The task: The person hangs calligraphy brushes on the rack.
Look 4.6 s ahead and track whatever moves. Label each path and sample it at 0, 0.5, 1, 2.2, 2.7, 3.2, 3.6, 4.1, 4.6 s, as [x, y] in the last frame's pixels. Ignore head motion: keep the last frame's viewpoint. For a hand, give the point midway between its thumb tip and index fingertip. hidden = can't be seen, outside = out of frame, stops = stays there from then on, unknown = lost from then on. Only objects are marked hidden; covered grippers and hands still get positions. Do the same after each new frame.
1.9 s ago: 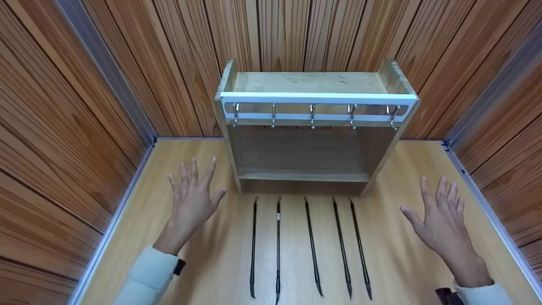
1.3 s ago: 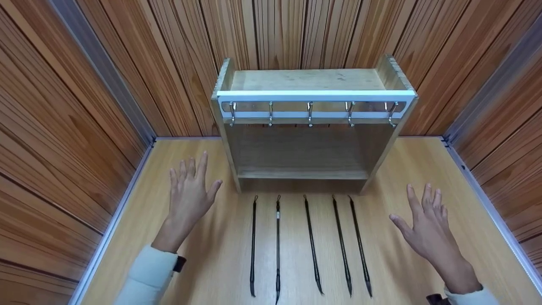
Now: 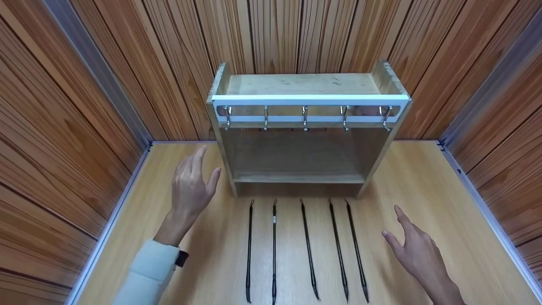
left hand: [217, 158] [218, 150] [218, 143] [225, 135] stops
right hand: [395, 221] [391, 228] [388, 234] [381, 250] [372, 253] [365, 255] [364, 256] [363, 261] [368, 259]

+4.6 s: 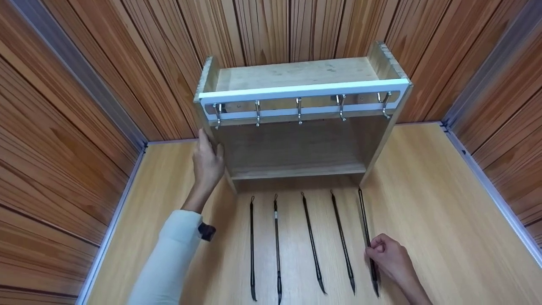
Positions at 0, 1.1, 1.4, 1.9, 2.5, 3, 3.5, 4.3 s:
dark calligraphy brush: [368, 241] [372, 224] [376, 214] [380, 204] [382, 193] [382, 182] stops
right hand: [373, 250] [377, 237] [379, 230] [382, 222] [384, 210] [384, 200] stops

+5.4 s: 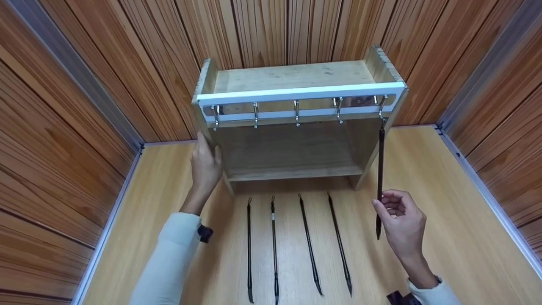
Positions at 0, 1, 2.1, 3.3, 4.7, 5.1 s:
dark calligraphy brush: [380, 180] [381, 179] [382, 177] [375, 167] [367, 153] [368, 151]
right hand: [383, 198] [384, 197] [384, 195] [375, 186] [361, 180] [359, 181]

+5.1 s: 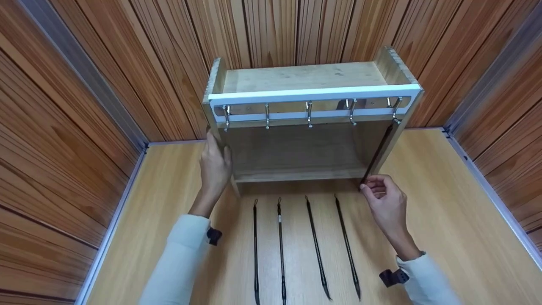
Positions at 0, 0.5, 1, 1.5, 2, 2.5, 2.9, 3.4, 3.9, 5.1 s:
right hand: [369, 184] [362, 191] [363, 204] [378, 220] [380, 230] [373, 235] [364, 236] [356, 239] [351, 242] [355, 239]

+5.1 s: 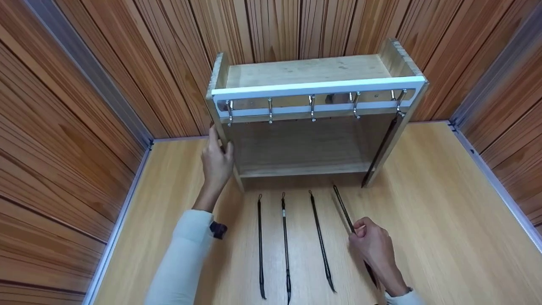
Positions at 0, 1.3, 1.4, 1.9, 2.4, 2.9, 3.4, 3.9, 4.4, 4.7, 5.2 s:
dark calligraphy brush: [355, 236] [357, 211] [358, 209] [361, 200] [362, 194] [366, 186] [366, 179] [365, 177] [364, 176] [363, 175] [359, 172]
right hand: [359, 233] [362, 217] [363, 215] [366, 207] [368, 202] [371, 195] [372, 189] [371, 185] [369, 185] [368, 184] [364, 181]

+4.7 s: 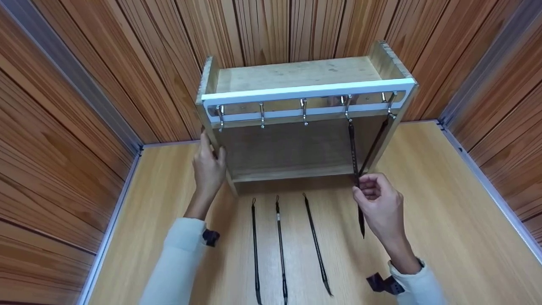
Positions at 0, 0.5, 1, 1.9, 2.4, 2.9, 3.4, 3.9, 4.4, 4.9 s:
dark calligraphy brush: [357, 177] [352, 174] [348, 171] [342, 164] [341, 160] [337, 157] stops
right hand: [361, 186] [357, 183] [353, 181] [347, 175] [344, 174] [344, 176] [343, 179] [343, 189] [348, 199] [350, 209]

